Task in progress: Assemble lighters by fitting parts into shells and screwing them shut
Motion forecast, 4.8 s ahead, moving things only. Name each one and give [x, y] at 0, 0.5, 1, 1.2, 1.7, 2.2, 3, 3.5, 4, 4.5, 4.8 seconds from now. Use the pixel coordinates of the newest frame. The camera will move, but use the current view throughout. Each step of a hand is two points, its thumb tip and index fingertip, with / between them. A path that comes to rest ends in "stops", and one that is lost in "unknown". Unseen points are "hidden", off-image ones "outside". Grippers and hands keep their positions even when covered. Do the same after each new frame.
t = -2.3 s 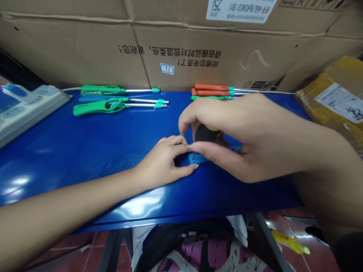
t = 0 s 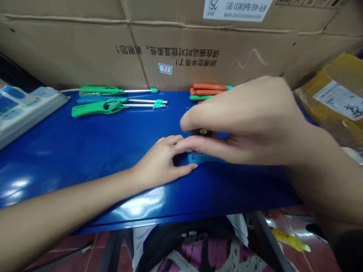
black and yellow screwdriver: [202, 133] [194, 133] [200, 140] [218, 109] [209, 128] [207, 124] stops
blue utility lighter: [204, 158] [200, 158] [205, 155] [208, 153] [205, 153] [197, 129] [201, 141] [198, 144] [191, 143] [195, 135] [227, 98]
green lighter shell half: [100, 109] [100, 109] [100, 109] [100, 109] [100, 109] [100, 109] [100, 109] [100, 109] [100, 109] [100, 109] [83, 82]
metal lighter nozzle tube with wires: [145, 105] [145, 105] [145, 105] [145, 105] [145, 105] [145, 105] [145, 105] [145, 105] [145, 105] [145, 105] [134, 89]
right hand: [183, 146]/[190, 137] [193, 143]/[171, 134] [173, 166]/[190, 135] [202, 109]/[215, 106] [217, 129]/[214, 127] [252, 122]/[246, 120] [220, 144]/[217, 144] [213, 145]/[212, 148] [206, 143]/[202, 144] [212, 132]/[206, 132] [243, 101]/[241, 102]

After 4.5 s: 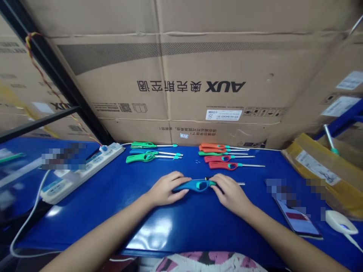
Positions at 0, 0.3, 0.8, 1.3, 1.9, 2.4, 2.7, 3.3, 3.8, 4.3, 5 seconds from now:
black and yellow screwdriver: [203, 179] [203, 179] [203, 179] [203, 179] [203, 179] [218, 172] [216, 175] [211, 174] stops
blue utility lighter: [201, 185] [223, 159] [223, 160] [222, 160] [225, 161] stops
green lighter shell half: [142, 158] [150, 157] [145, 159] [146, 163] [148, 167] [157, 190] [191, 201] [196, 206] [194, 206] [193, 205] [195, 213]
green lighter shell half: hidden hidden hidden hidden hidden hidden hidden [196, 191] [195, 183] [196, 180] [196, 180]
metal lighter nozzle tube with wires: [168, 157] [170, 157] [169, 158] [172, 160] [175, 160] [187, 182] [227, 210] hidden hidden [248, 204] [247, 204]
left hand: [186, 191]/[191, 179] [157, 162]/[159, 151] [148, 163]/[147, 157] [149, 167]/[148, 161] [151, 172]/[153, 163] [153, 196]/[163, 187] [187, 206]/[195, 193] [192, 193]/[196, 189] [189, 184]/[190, 183] [192, 196]/[192, 192] [195, 196]/[196, 193]
right hand: [213, 184]/[209, 183] [235, 162]/[234, 162] [234, 162]/[230, 158] [225, 170]/[223, 158] [217, 181]/[215, 175] [220, 175]/[220, 174] [218, 183]/[217, 176] [213, 196]/[212, 197] [207, 196]/[206, 194] [199, 194]/[199, 194] [200, 194]/[202, 199]

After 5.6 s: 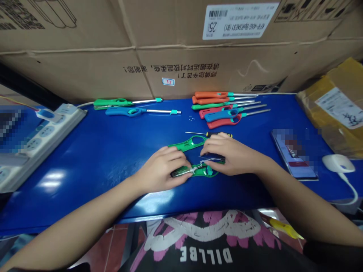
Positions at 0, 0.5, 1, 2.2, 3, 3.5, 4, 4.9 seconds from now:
green lighter shell half: [196, 172] [196, 169] [195, 168] [190, 152] [187, 144] [189, 143] stops
green lighter shell half: [188, 144] [188, 144] [188, 144] [192, 140] [192, 158] stops
metal lighter nozzle tube with wires: [214, 159] hidden hidden [215, 159] [217, 159] [217, 159] [220, 160] [223, 161]
clear lighter gas tank: [183, 172] [185, 167] [183, 166] [180, 153] [174, 145] [175, 144] [176, 155] hidden
teal lighter trigger: [209, 171] [209, 167] [212, 158] hidden hidden hidden hidden [216, 151]
left hand: [191, 173]/[190, 168] [191, 175]/[193, 163] [191, 176]/[191, 162] [185, 158]/[184, 150] [180, 149]/[179, 141] [178, 146]/[178, 143] [179, 157]/[181, 152] [183, 171]/[187, 157]
right hand: [207, 163]/[205, 160] [214, 166]/[206, 166] [209, 162]/[209, 159] [211, 153]/[211, 155] [210, 156]/[213, 155] [212, 163]/[210, 161] [215, 162]/[217, 161] [220, 160]/[230, 152]

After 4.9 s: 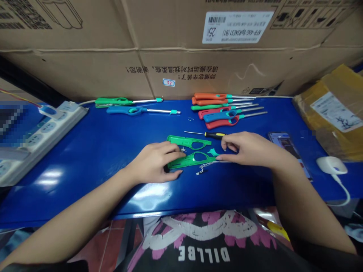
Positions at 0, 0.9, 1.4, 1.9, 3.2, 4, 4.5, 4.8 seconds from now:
metal lighter nozzle tube with wires: [221, 160] [228, 155] [227, 154] [226, 154] [224, 156] [223, 158] stops
left hand: [181, 169]/[185, 156] [184, 168]/[186, 147] [185, 166]/[189, 158] [183, 164]/[189, 157] [183, 165]/[187, 155] [183, 165]/[188, 156] [186, 163]/[192, 155] [188, 161]/[193, 156]
right hand: [218, 159]/[227, 152] [223, 159]/[227, 157] [220, 158]/[223, 155] [224, 158]/[222, 156] [217, 158]/[221, 158] [217, 159]/[224, 160] [218, 149]/[215, 144] [214, 149]/[210, 148]

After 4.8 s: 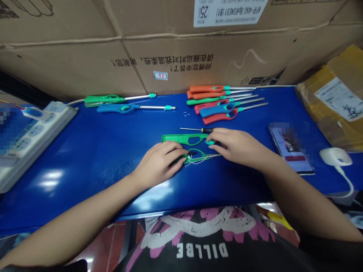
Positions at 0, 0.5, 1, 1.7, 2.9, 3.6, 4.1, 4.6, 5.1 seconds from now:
green lighter shell half: [188, 157] [189, 159] [189, 160] [189, 161] [186, 167] [187, 166] [186, 165] stops
metal lighter nozzle tube with wires: [217, 156] [217, 156] [217, 156] hidden [241, 153] [239, 152] [239, 152] [242, 153] [242, 153]
teal lighter trigger: [210, 142] [200, 154] [196, 154] [197, 156] [193, 161] [191, 162] stops
left hand: [184, 159]/[189, 154] [186, 158]/[187, 155] [186, 160]/[188, 155] [184, 163]/[187, 159] [183, 177]/[188, 159] [181, 174]/[186, 163] [181, 173]/[184, 163] [182, 172]/[186, 161] [182, 169]/[187, 162]
right hand: [211, 146]/[207, 144] [197, 156]/[194, 155] [196, 157]/[194, 155] [198, 155]/[196, 155] [192, 159]/[194, 158] [190, 160]/[193, 160] [192, 159]/[200, 160] [196, 167]/[197, 166] [195, 166]/[197, 166]

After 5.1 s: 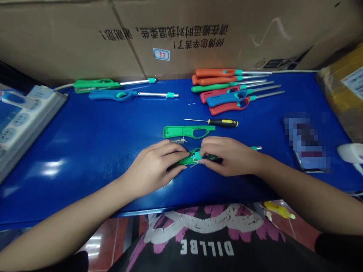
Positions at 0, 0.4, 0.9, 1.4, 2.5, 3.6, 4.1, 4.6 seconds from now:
metal lighter nozzle tube with wires: [255, 148] [254, 149] [255, 147] [254, 145] [221, 151] [245, 141] [220, 153] [224, 153]
left hand: [186, 165]/[192, 157] [186, 166]/[191, 157] [185, 167]/[190, 156] [186, 166]/[193, 155] [181, 165]/[198, 154] stops
right hand: [201, 162]/[203, 162] [201, 161]/[203, 162] [204, 159]/[203, 161] [204, 158]/[202, 158] [211, 157]/[209, 157] [204, 168]/[207, 169] [209, 156]/[207, 158] [211, 155]/[209, 158]

